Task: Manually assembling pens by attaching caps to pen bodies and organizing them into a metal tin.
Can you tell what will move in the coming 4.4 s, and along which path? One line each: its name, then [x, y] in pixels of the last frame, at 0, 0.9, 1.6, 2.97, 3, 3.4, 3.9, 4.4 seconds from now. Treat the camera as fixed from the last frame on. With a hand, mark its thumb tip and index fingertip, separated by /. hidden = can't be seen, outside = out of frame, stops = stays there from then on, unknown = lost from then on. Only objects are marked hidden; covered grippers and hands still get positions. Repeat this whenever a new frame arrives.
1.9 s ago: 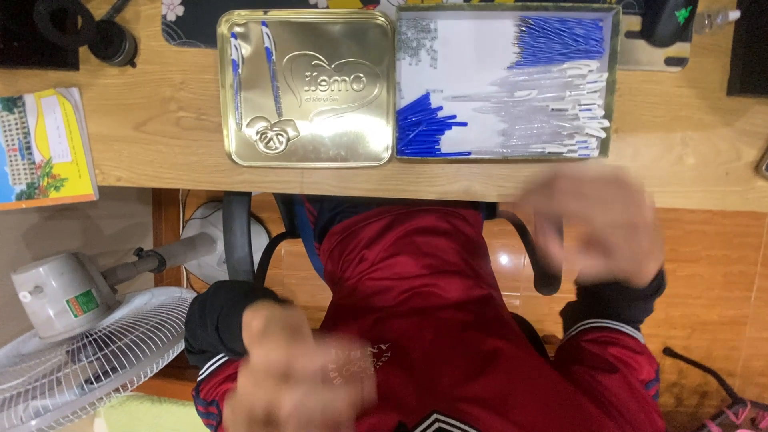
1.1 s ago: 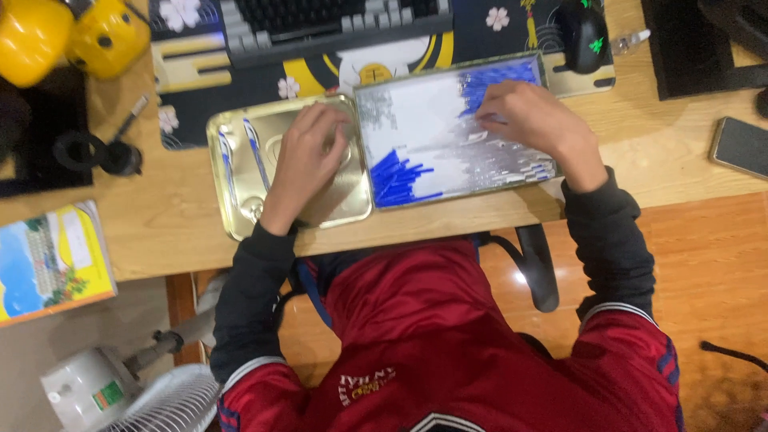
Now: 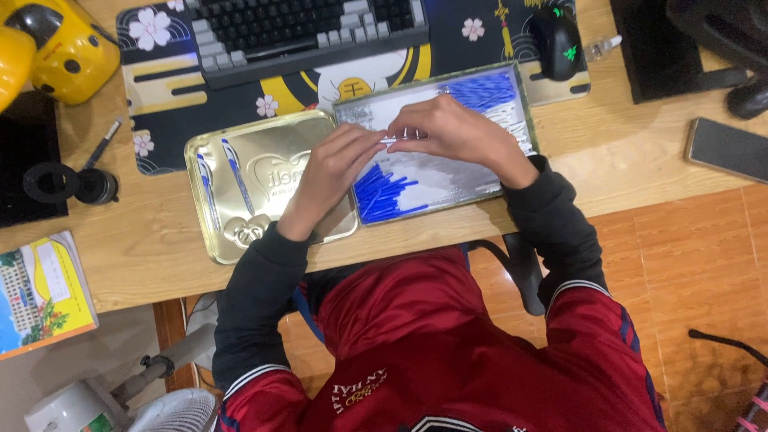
clear pen barrel with white clip: [396, 138] [329, 71] [349, 82] [360, 81] [359, 80] [358, 82] [365, 97] [371, 97]
thin blue ink refill: hidden hidden hidden hidden hidden hidden [456, 69] [438, 79]
left hand: [380, 147]/[387, 138] [308, 105]/[303, 91] [315, 113]/[315, 98] [336, 122]/[339, 108] [336, 122]/[339, 107] [334, 122]/[337, 106] [338, 125]/[340, 107] [338, 126]/[343, 108]
right hand: [389, 149]/[390, 140] [386, 165]/[384, 153] [410, 49]/[406, 55] [449, 112]/[446, 104] [448, 115]/[446, 106] [450, 107]/[452, 106] [435, 67]/[431, 59] [425, 78]/[420, 76]

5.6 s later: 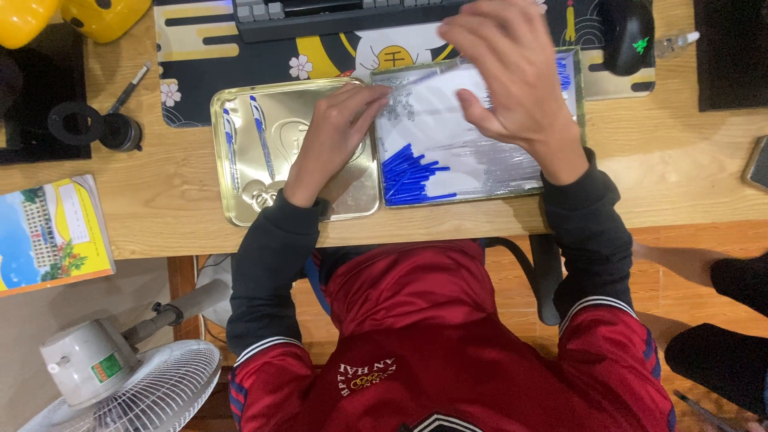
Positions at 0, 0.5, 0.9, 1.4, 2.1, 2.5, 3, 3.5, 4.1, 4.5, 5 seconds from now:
clear pen barrel with white clip: [418, 80] [403, 61] [408, 62] [421, 75] [429, 91] [429, 90] [425, 93] [427, 92] [429, 96] [432, 92] [426, 99]
blue pen cap: hidden hidden hidden [528, 52] [508, 45] [501, 57] [499, 71] [499, 66] [494, 72] [504, 58] [480, 85]
left hand: [386, 108]/[391, 92] [378, 97]/[379, 79] [377, 95]/[380, 81] [381, 105]/[389, 86] [384, 111]/[401, 107] [383, 110]/[400, 110] [378, 107]/[396, 106] [382, 109]/[397, 108] [383, 110]/[400, 110] [391, 123]/[399, 103] [388, 113]/[398, 101]
right hand: [458, 93]/[442, 33] [421, 168]/[413, 152] [408, 176]/[406, 173] [486, 46]/[494, 52] [504, 38]/[460, 29] [491, 56]/[450, 46] [486, 69]/[452, 67] [484, 66]/[450, 67] [473, 77]/[437, 60] [488, 66]/[449, 58] [459, 94]/[427, 75]

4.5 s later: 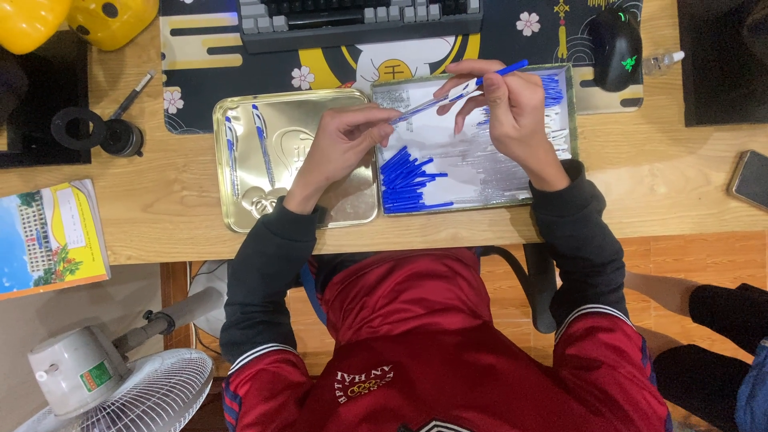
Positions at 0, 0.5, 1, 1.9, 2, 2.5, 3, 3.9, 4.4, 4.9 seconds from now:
clear pen barrel with white clip: [432, 103] [426, 110] [423, 117] [429, 116] [429, 116] [423, 123] [432, 127] [421, 118] [422, 115] [415, 117]
blue pen cap: [502, 72] [479, 97] [471, 110] [480, 105] [480, 110] hidden hidden hidden hidden hidden
left hand: [392, 132]/[399, 114] [388, 123]/[398, 111] [388, 120]/[403, 115] [392, 126]/[407, 122] [389, 123]/[405, 114] [389, 123]/[401, 120] [392, 126]/[408, 130] [387, 126]/[398, 127] [386, 122]/[401, 115] [385, 119]/[398, 114]
right hand: [487, 80]/[448, 71] [458, 105]/[428, 87] [477, 110]/[430, 114] [451, 116]/[429, 112] [449, 116]/[428, 110] [460, 129]/[429, 134] [437, 135]/[436, 119] [440, 125]/[435, 112] [434, 127]/[429, 110] [432, 128]/[422, 110]

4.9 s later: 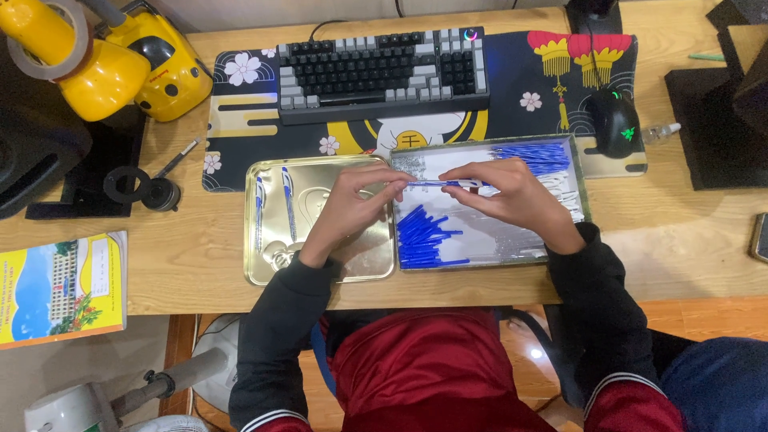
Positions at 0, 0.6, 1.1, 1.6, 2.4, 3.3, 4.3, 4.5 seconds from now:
clear pen barrel with white clip: [432, 184] [433, 185] [432, 181] [431, 182] [319, 186] [269, 178] stops
assembled blue and white pen: [289, 202] [289, 202] [289, 202] [289, 202] [289, 202] [262, 183] stops
assembled blue and white pen: [259, 211] [259, 211] [259, 211] [259, 211] [259, 211] [255, 187] [255, 179] [255, 179]
black computer mouse: [614, 122] [614, 122] [614, 122] [614, 122] [614, 122] [614, 122] [596, 116] [594, 117]
left hand: [404, 185]/[417, 180] [403, 186]/[416, 181] [404, 183]/[417, 179] [409, 189]/[419, 180] [327, 217]/[316, 196] [282, 210]/[275, 188] [284, 197]/[284, 178] [284, 197]/[284, 178]
right hand: [448, 193]/[438, 177] [447, 191]/[436, 182] [448, 195]/[438, 177] [448, 189]/[438, 181] [494, 146]/[489, 138] [522, 170]/[519, 162] [588, 127]/[598, 81] [589, 130]/[590, 99]

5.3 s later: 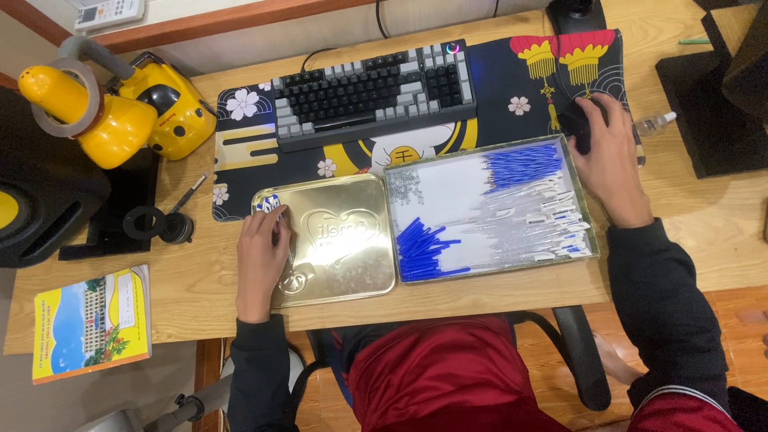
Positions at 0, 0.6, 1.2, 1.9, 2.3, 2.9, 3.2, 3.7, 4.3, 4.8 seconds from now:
assembled blue and white pen: [266, 205] [266, 205] [266, 205] [266, 205] [266, 205] [266, 205] [266, 205] [266, 205] [266, 205] [266, 226]
black computer mouse: [583, 124] [588, 112] [586, 94] [557, 104] [555, 105] [558, 105] [578, 101] stops
left hand: [283, 224]/[286, 206] [282, 226]/[284, 208] [282, 226]/[286, 207] [280, 225]/[285, 209] [281, 224]/[285, 209] [282, 225]/[286, 210] [282, 226]/[286, 210] [281, 225]/[285, 210] [291, 237]/[251, 199] [263, 252]/[253, 241]
right hand: [575, 137]/[579, 99] [580, 121]/[592, 84] [576, 99]/[585, 69] [550, 117]/[552, 84] [548, 118]/[548, 87] [550, 118]/[553, 84] [569, 113]/[582, 72] [567, 117]/[579, 80] [566, 116]/[577, 82] [566, 116]/[585, 88]

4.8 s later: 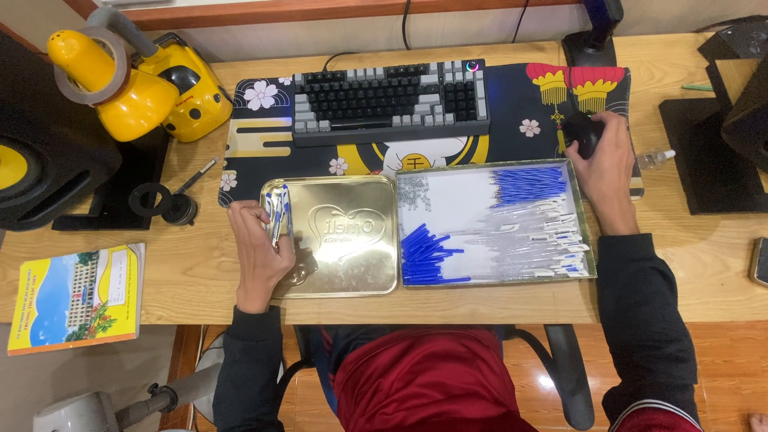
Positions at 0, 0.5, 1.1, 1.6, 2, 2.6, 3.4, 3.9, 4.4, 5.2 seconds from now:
clear pen barrel with white clip: [287, 214] [284, 214] [292, 212] [291, 209] [290, 211] [288, 210] [288, 210] [287, 210] [288, 210] [291, 195]
assembled blue and white pen: [277, 216] [277, 217] [282, 215] [282, 214] [281, 214] [280, 213] [280, 213] [280, 214] [281, 213] [283, 198]
black computer mouse: [584, 134] [585, 135] [586, 136] [585, 136] [584, 137] [571, 140] [572, 139] [570, 137] [567, 144] [580, 145]
left hand: [273, 240]/[265, 228] [282, 224]/[272, 209] [284, 221]/[280, 202] [285, 220]/[281, 199] [285, 220]/[281, 198] [285, 219]/[282, 197] [283, 221]/[280, 197] [286, 221]/[282, 194] [284, 218]/[282, 195] [317, 223]/[325, 211]
right hand: [575, 143]/[595, 119] [574, 145]/[598, 118] [575, 145]/[595, 115] [575, 145]/[595, 111] [572, 147]/[589, 114] [561, 148]/[567, 123] [563, 150]/[581, 121] [561, 149]/[572, 113] [560, 155]/[567, 124] [519, 237]/[516, 225]

